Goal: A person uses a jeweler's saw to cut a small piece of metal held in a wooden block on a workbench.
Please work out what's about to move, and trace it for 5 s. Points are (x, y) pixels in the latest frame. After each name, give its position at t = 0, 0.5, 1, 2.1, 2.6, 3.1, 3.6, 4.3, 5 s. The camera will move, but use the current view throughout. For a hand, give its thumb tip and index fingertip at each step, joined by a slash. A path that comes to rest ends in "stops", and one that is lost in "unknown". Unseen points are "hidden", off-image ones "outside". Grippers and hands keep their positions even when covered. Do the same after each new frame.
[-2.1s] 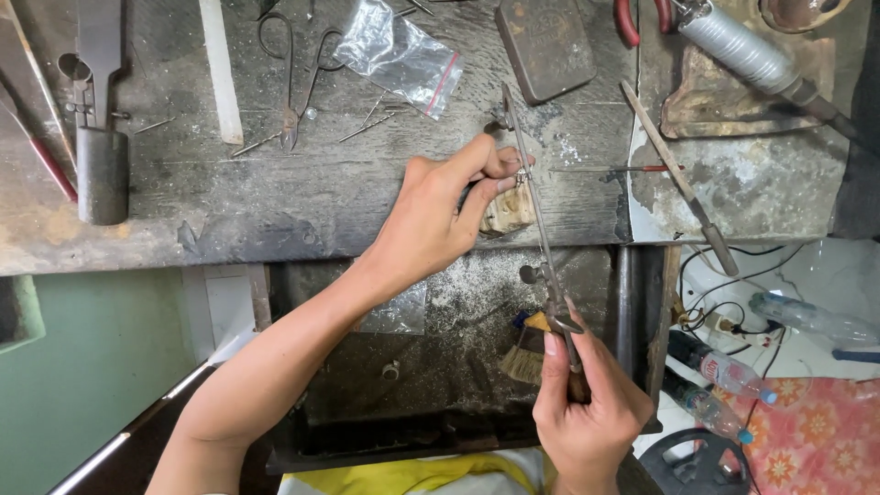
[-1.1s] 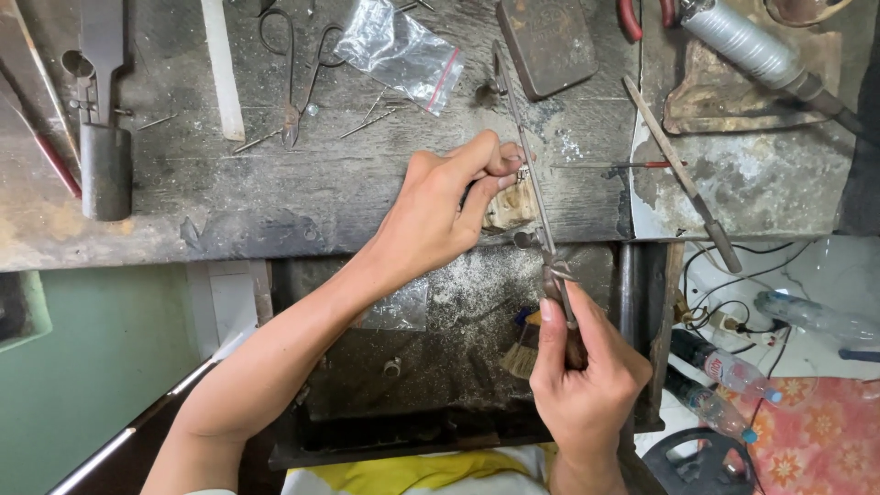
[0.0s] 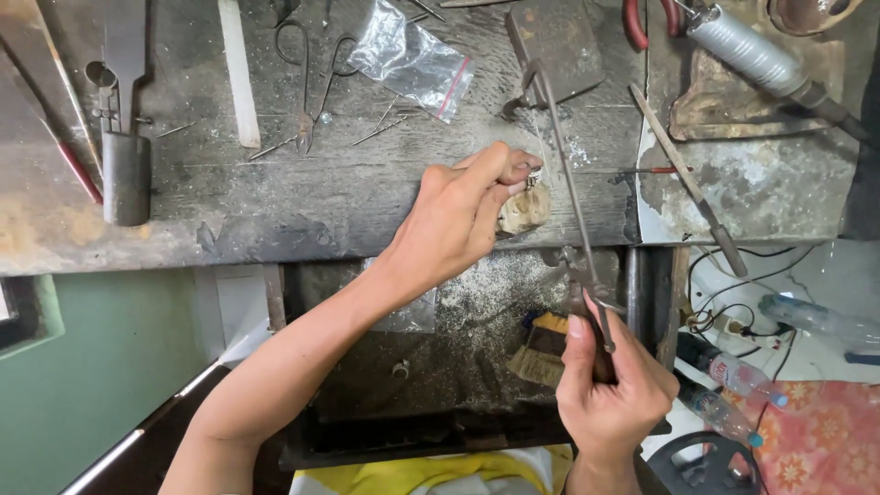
jeweler's saw: (572, 220) (552, 223) (559, 237) (585, 248) (549, 255) (574, 249) (550, 251) (540, 255) (527, 254)
right hand: (581, 320)/(595, 301) (568, 314)/(585, 291) (576, 329)/(588, 313) (596, 359)/(606, 342) (560, 354)/(579, 331) (565, 358)/(588, 340) (554, 353)/(572, 336) (546, 358)/(563, 343) (532, 358)/(551, 334)

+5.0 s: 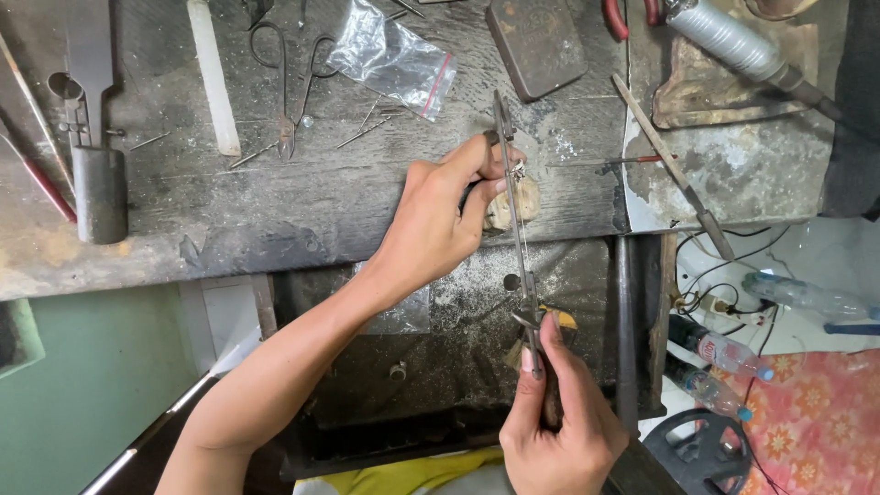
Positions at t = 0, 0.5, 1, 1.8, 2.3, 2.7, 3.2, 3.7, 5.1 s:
jeweler's saw: (520, 250) (523, 215) (537, 245) (530, 229) (533, 242) (656, 225) (654, 216) (617, 217) (539, 239)
left hand: (486, 183)/(490, 182) (490, 184)/(482, 188) (489, 185)/(491, 185) (491, 180)/(489, 187) (490, 184)/(492, 188) (498, 182)/(495, 183) (506, 187)/(507, 176) (512, 187)/(510, 162) (505, 181)/(491, 184)
right hand: (530, 354)/(548, 328) (524, 314)/(545, 285) (536, 351)/(552, 331) (527, 334)/(550, 304) (529, 343)/(547, 321) (590, 364)/(614, 334) (596, 341)/(624, 313) (563, 355)/(611, 313) (544, 340)/(561, 319)

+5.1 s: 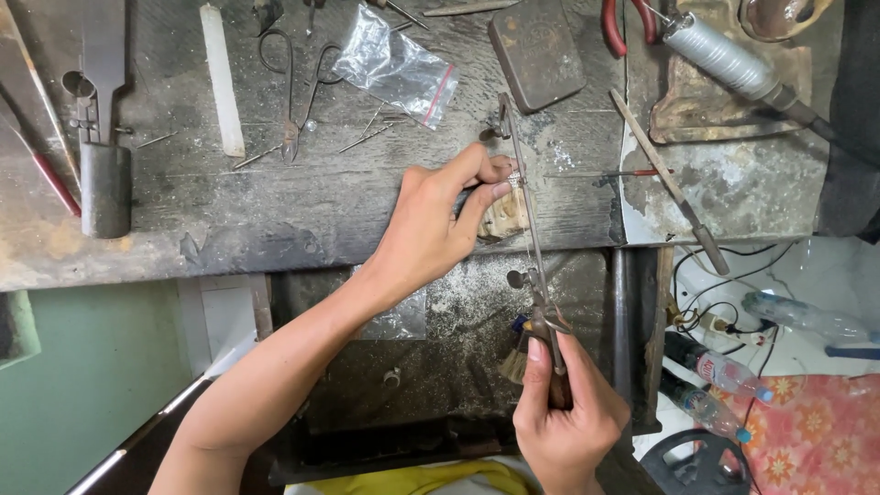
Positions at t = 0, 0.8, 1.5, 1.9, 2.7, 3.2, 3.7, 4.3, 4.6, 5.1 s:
jeweler's saw: (535, 247) (532, 248) (523, 249) (521, 243) (544, 254) (562, 211) (564, 198) (560, 217) (557, 214) (569, 236)
right hand: (537, 348)/(555, 328) (539, 350)/(559, 334) (545, 343)/(554, 317) (546, 334)/(555, 306) (560, 357)/(572, 334) (558, 319)/(565, 291) (553, 304)/(559, 268) (554, 328)/(562, 298) (554, 324)/(560, 294) (574, 348)/(580, 320)

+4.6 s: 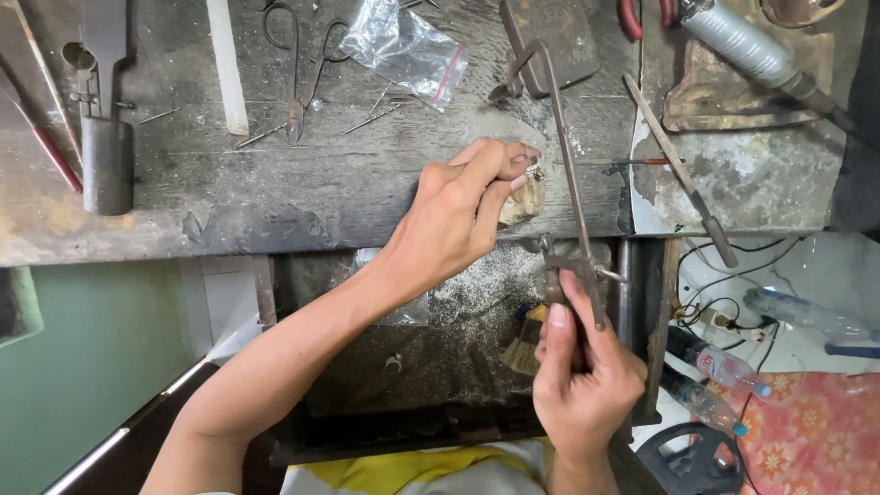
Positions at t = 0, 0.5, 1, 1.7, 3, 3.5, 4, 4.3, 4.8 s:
jeweler's saw: (565, 201) (576, 224) (556, 208) (548, 231) (548, 232) (547, 226) (544, 195) (536, 196) (530, 217)
right hand: (559, 313)/(566, 283) (579, 337)/(585, 309) (563, 332)/(581, 309) (553, 332)/(569, 313) (553, 331)/(558, 318) (548, 324)/(556, 312) (544, 295)/(560, 274) (543, 296)/(553, 279) (542, 313)/(556, 286)

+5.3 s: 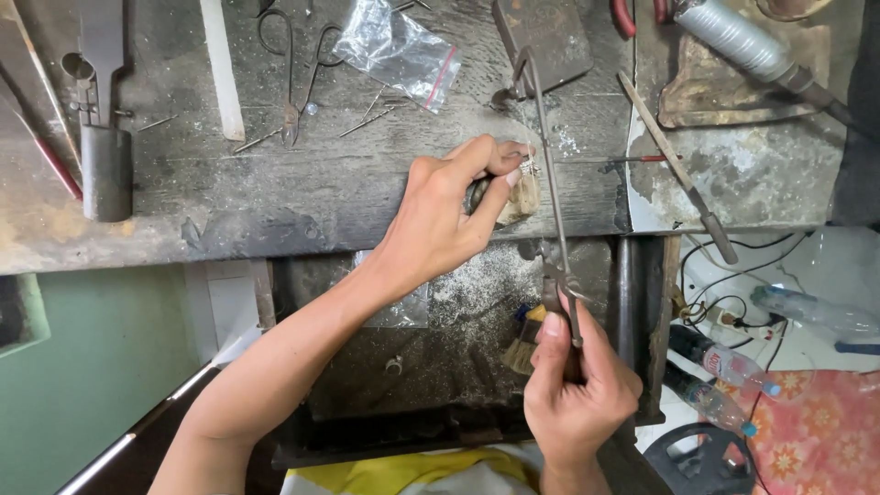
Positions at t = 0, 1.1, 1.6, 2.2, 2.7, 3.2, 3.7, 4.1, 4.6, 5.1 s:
jeweler's saw: (553, 213) (562, 194) (557, 193) (558, 189) (565, 184) (563, 227) (548, 209) (550, 240) (547, 236) (546, 231)
right hand: (556, 319)/(566, 295) (553, 303)/(562, 271) (550, 300)/(559, 269) (550, 298)/(560, 269) (553, 293)/(563, 259) (552, 331)/(565, 301) (547, 322)/(560, 296) (557, 343)/(566, 319) (554, 341)/(563, 325) (553, 333)/(569, 313)

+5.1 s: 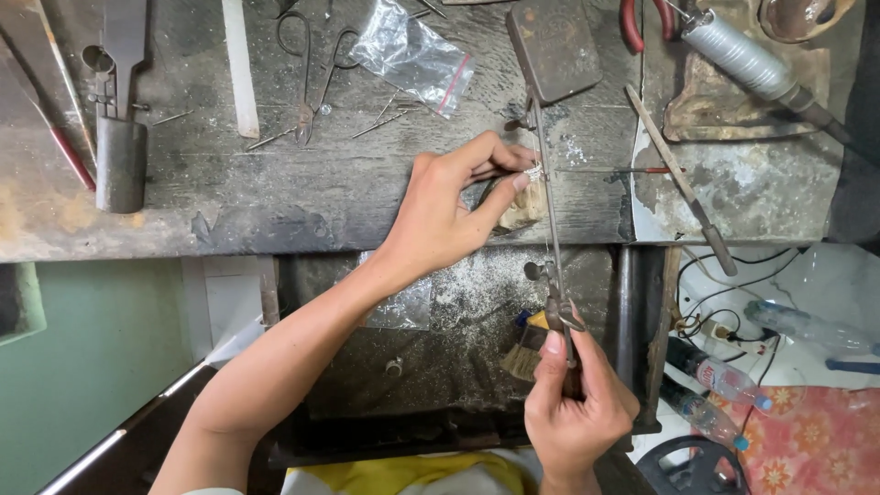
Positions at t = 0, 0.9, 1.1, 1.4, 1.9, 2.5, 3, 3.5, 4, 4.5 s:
jeweler's saw: (553, 238) (535, 244) (531, 245) (531, 241) (538, 206) (556, 249) (551, 228) (554, 242) (549, 238) (547, 236)
left hand: (524, 179)/(516, 176) (507, 185)/(513, 185) (499, 192)/(508, 194) (501, 189)/(507, 194) (519, 179)/(505, 191) (518, 183)/(508, 189) (518, 182)/(508, 191) (521, 181)/(514, 185) (517, 179)/(504, 188) (517, 180)/(507, 190)
right hand: (557, 339)/(574, 319) (549, 336)/(565, 310) (551, 334)/(562, 308) (550, 331)/(559, 308) (549, 303)/(557, 283) (563, 348)/(579, 333) (557, 325)/(568, 306) (559, 340)/(574, 317) (556, 332)/(567, 308) (555, 329)/(568, 308)

